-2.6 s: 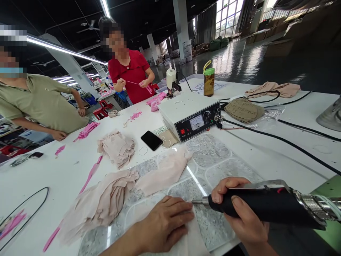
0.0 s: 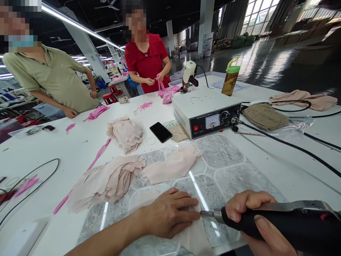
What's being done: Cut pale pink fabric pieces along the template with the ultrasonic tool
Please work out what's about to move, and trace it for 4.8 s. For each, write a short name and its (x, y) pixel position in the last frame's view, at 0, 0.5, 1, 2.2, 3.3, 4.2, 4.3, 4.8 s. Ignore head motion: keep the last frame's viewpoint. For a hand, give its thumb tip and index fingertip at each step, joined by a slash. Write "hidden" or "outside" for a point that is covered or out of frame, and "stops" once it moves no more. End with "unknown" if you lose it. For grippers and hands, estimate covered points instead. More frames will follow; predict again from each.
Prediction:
black handheld ultrasonic cutter: (277, 223) (298, 239) (302, 244) (293, 246) (280, 238) (277, 236) (280, 241) (294, 238)
pale pink fabric piece: (173, 220) (177, 214) (176, 217) (172, 216) (173, 218) (174, 210) (174, 209) (173, 212)
left hand: (193, 226)/(200, 219) (189, 215)/(197, 208) (191, 221)/(199, 213) (193, 232)/(198, 219) (194, 233)/(199, 222) (188, 221)/(195, 213) (187, 218)/(194, 211) (188, 231)/(195, 219)
right hand: (257, 207)/(254, 212) (283, 221)/(270, 216) (275, 225)/(262, 217) (273, 226)/(261, 222) (274, 224)/(268, 222) (271, 222)/(264, 220) (276, 227)/(268, 223) (270, 222)/(261, 214)

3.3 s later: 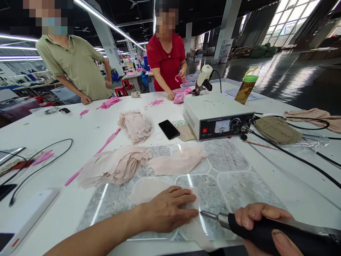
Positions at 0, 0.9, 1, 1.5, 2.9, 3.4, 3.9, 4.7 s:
black handheld ultrasonic cutter: (277, 235) (275, 231) (277, 235) (292, 236) (282, 240) (283, 254) (282, 253) (281, 217)
pale pink fabric piece: (173, 206) (175, 200) (175, 199) (175, 201) (174, 198) stops
left hand: (192, 222)/(197, 215) (188, 212)/(194, 206) (186, 209)/(193, 204) (187, 219)/(195, 210) (187, 224)/(192, 219) (183, 225)/(192, 221) (188, 229)/(194, 222) (187, 234)/(193, 220)
right hand: (274, 222)/(268, 220) (272, 218)/(264, 217) (275, 222)/(267, 220) (270, 219)/(262, 212) (276, 226)/(265, 219) (286, 246)/(270, 235) (289, 243)/(274, 232) (250, 197)/(247, 191)

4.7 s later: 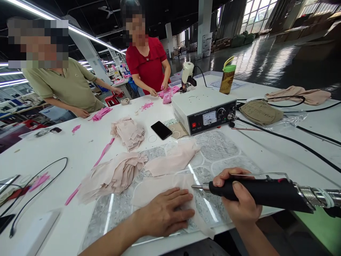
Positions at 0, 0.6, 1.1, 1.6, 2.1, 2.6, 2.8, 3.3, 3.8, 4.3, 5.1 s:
black handheld ultrasonic cutter: (261, 193) (260, 190) (259, 190) (254, 187) (255, 184) (258, 195) (255, 194) (254, 190) (258, 195) (257, 198) (255, 195)
left hand: (188, 228)/(193, 213) (189, 231)/(192, 216) (190, 237)/(196, 222) (189, 240)/(196, 224) (189, 239)/(197, 224) stops
right hand: (234, 181)/(232, 176) (232, 178)/(231, 173) (232, 178)/(232, 173) (230, 177)/(230, 172) (230, 175)/(229, 170) (237, 186)/(231, 182) (236, 187)/(230, 182) (230, 180)/(227, 176) (238, 184)/(233, 180) (235, 188)/(230, 184) (231, 188)/(229, 187)

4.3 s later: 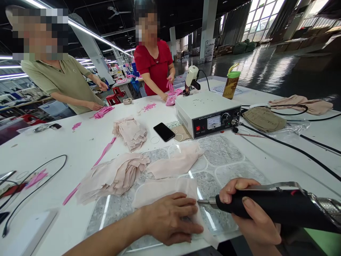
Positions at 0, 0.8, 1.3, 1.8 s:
black handheld ultrasonic cutter: (269, 206) (267, 204) (276, 212) (274, 212)
right hand: (245, 195)/(240, 190) (241, 195)/(239, 193) (250, 202)/(244, 199) (246, 200)/(241, 199)

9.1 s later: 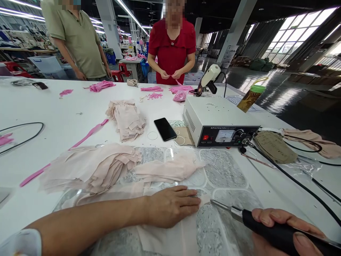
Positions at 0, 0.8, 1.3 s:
black handheld ultrasonic cutter: hidden (277, 229) (268, 225)

